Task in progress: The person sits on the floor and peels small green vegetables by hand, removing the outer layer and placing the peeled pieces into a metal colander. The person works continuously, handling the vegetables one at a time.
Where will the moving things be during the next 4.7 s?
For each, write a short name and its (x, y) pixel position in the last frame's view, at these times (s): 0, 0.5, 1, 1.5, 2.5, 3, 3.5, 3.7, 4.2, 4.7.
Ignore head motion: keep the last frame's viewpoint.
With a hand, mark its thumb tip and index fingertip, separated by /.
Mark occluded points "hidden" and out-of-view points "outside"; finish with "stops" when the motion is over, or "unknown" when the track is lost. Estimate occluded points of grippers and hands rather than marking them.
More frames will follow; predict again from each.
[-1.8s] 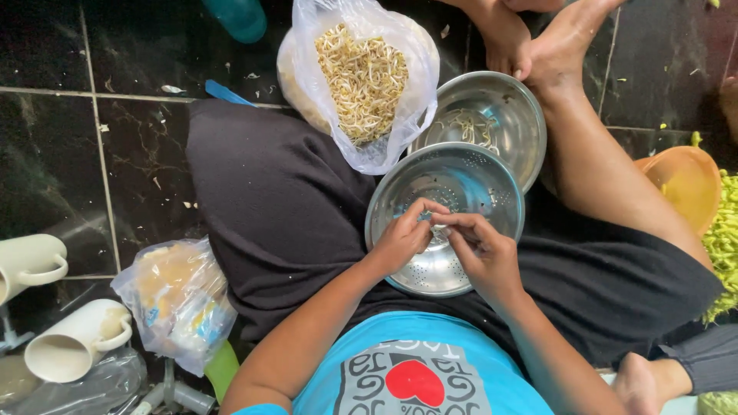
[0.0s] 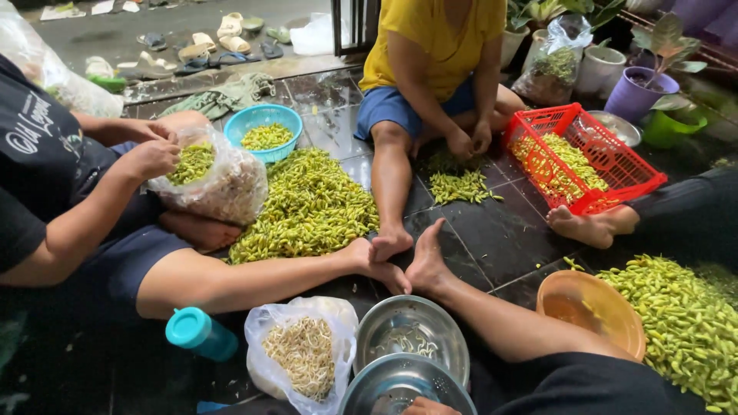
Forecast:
right hand: (438, 217)/(375, 271) (442, 227)/(408, 245) (431, 228)/(379, 273) (435, 229)/(371, 278) (437, 220)/(377, 263) (434, 218)/(402, 244) (413, 219)/(381, 246) (408, 225)/(366, 277) (377, 281)/(408, 240) outside

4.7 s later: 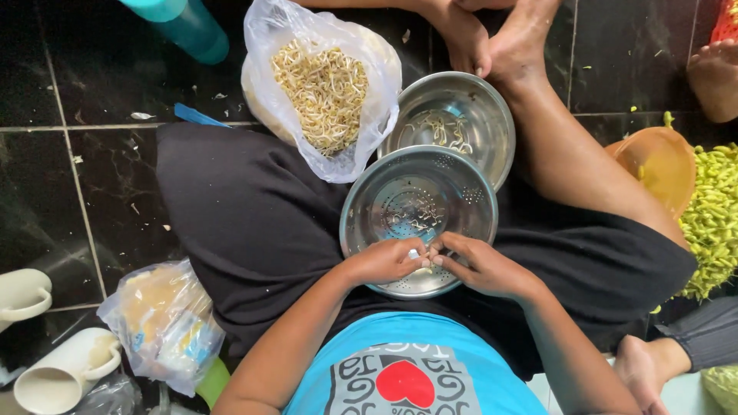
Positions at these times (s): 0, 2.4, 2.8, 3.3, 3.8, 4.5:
white bean sprout: (428, 256) (429, 246) (442, 247) (476, 127) hidden hidden
left hand: (422, 262)/(422, 261) (436, 251)/(422, 254) (441, 268)/(442, 256) (431, 268)/(433, 253) (417, 262)/(424, 253) (414, 256)/(421, 250)
right hand: (434, 260)/(435, 261) (434, 251)/(434, 253) (455, 248)/(448, 246) (475, 138)/(468, 119) (345, 102)/(353, 103) (342, 119)/(337, 114)

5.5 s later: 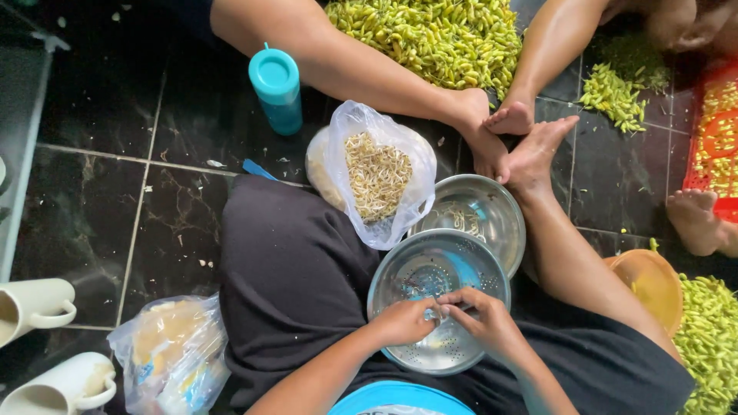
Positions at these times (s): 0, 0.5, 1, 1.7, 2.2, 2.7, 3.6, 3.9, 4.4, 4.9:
white bean sprout: (439, 307) (435, 311) (437, 318) (443, 322) (435, 320) (508, 259) hidden hidden hidden hidden
white bean sprout: hidden hidden hidden hidden hidden hidden hidden (401, 188) (429, 263) (431, 304)
left hand: (440, 320)/(441, 315) (437, 323)/(437, 318) (441, 323)/(436, 322) (437, 324)/(436, 324) (436, 324)/(437, 324) (426, 314)/(439, 315) (427, 315)/(429, 309) (426, 317)/(427, 307) (427, 313)/(433, 305) (427, 315)/(431, 301)
right hand: (444, 308)/(439, 303) (442, 316)/(444, 313) (442, 324)/(445, 317) (447, 321)/(447, 323) (443, 325)/(441, 317) (511, 263)/(505, 255) (403, 190)/(401, 185) (400, 191)/(401, 186) (435, 266)/(427, 259) (434, 306)/(432, 298)

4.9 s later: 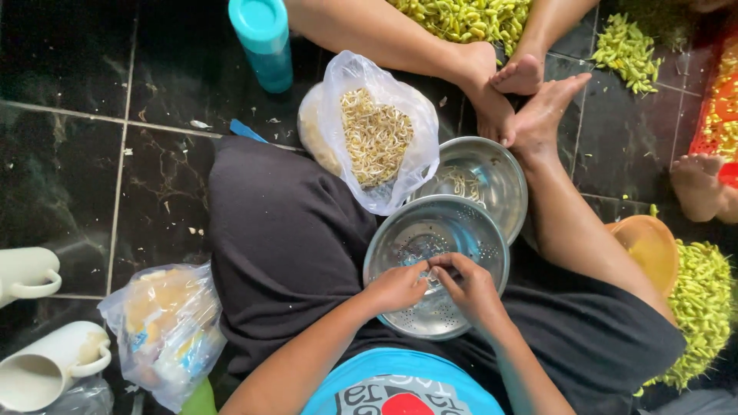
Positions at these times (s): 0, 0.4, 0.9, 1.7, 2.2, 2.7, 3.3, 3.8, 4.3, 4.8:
white bean sprout: (429, 269) (429, 268) (434, 273) (434, 280) (478, 240) (438, 170) hidden hidden hidden hidden
white bean sprout: hidden hidden hidden hidden hidden hidden hidden (407, 164) (419, 202) (436, 269)
left hand: (425, 280)/(428, 266) (425, 277)/(428, 270) (423, 280)/(429, 277) (433, 283)/(431, 290) (428, 283)/(438, 276) (422, 287)/(430, 279) (422, 285)/(423, 273) (422, 287)/(425, 277) (425, 282)/(433, 277) (427, 278)/(432, 275)
right hand: (432, 271)/(430, 263) (431, 270)/(434, 265) (435, 274)/(437, 273) (444, 281)/(438, 270) (483, 243)/(484, 237) (441, 171)/(437, 163) (393, 157)/(390, 150) (412, 169)/(404, 150) (425, 213)/(419, 192) (446, 278)/(441, 269)

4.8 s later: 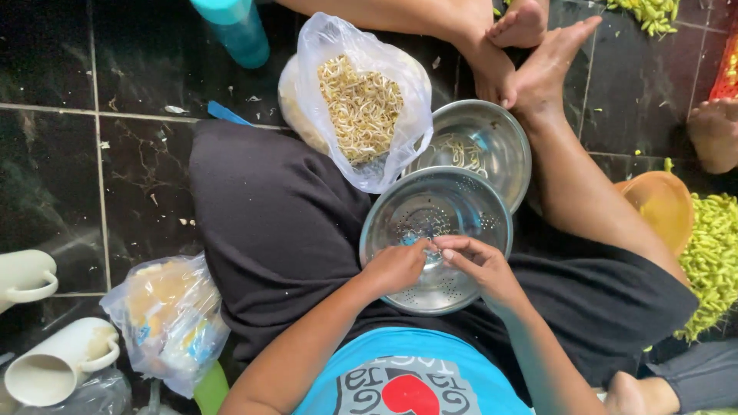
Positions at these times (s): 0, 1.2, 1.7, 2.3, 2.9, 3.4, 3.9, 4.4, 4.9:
white bean sprout: (434, 246) (439, 250) (434, 252) (445, 244) (486, 217) hidden hidden hidden hidden
white bean sprout: hidden hidden hidden hidden hidden hidden (374, 144) (441, 250) (435, 248)
right hand: (444, 255)/(439, 246) (447, 255)/(443, 250) (440, 256)/(441, 253) (450, 251)/(451, 242) (491, 219)/(486, 213) (384, 154)/(370, 150) (381, 147)/(377, 141) (450, 253)/(442, 247) (443, 253)/(442, 252)

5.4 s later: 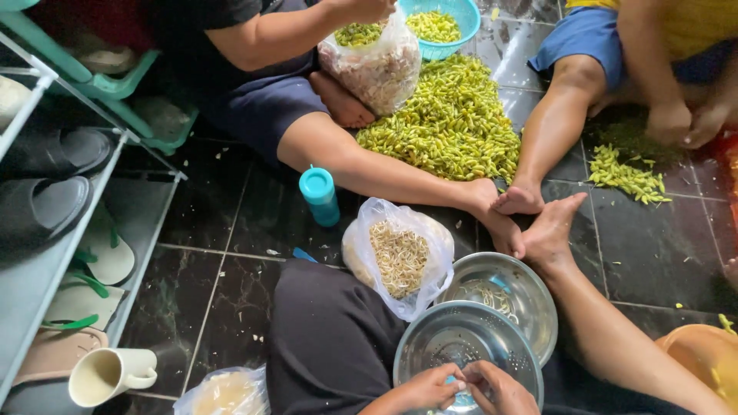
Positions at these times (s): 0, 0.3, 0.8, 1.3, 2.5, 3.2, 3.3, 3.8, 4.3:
white bean sprout: (464, 380) (465, 382) (477, 389) (467, 387) (527, 306) hidden hidden hidden hidden
left hand: (466, 380)/(463, 386) (466, 385)/(466, 387) (474, 392)/(477, 398) (471, 389)/(463, 393) (471, 371)/(467, 379) (453, 378)/(468, 378) stops
right hand: (582, 191)/(490, 201) (580, 189)/(498, 191) (567, 197)/(483, 214) (568, 196)/(497, 191) (559, 224)/(503, 217) (413, 216)/(408, 192) (414, 214)/(406, 196) (398, 246)/(392, 236) (406, 257)/(397, 249)

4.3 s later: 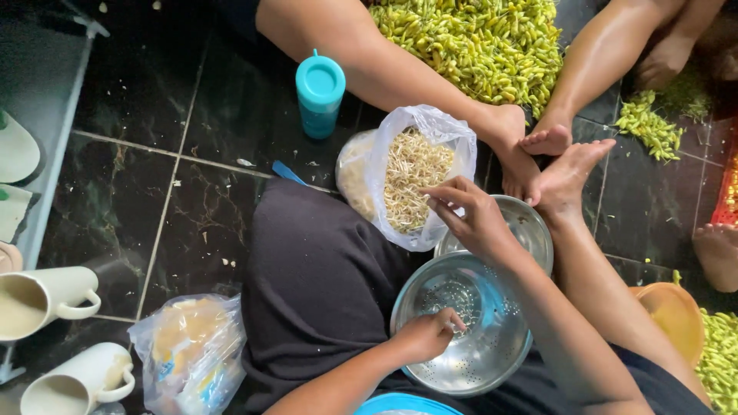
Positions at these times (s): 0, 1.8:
white bean sprout: (426, 196) (502, 352)
right hand: (430, 205)/(419, 193) (732, 162)/(597, 129)

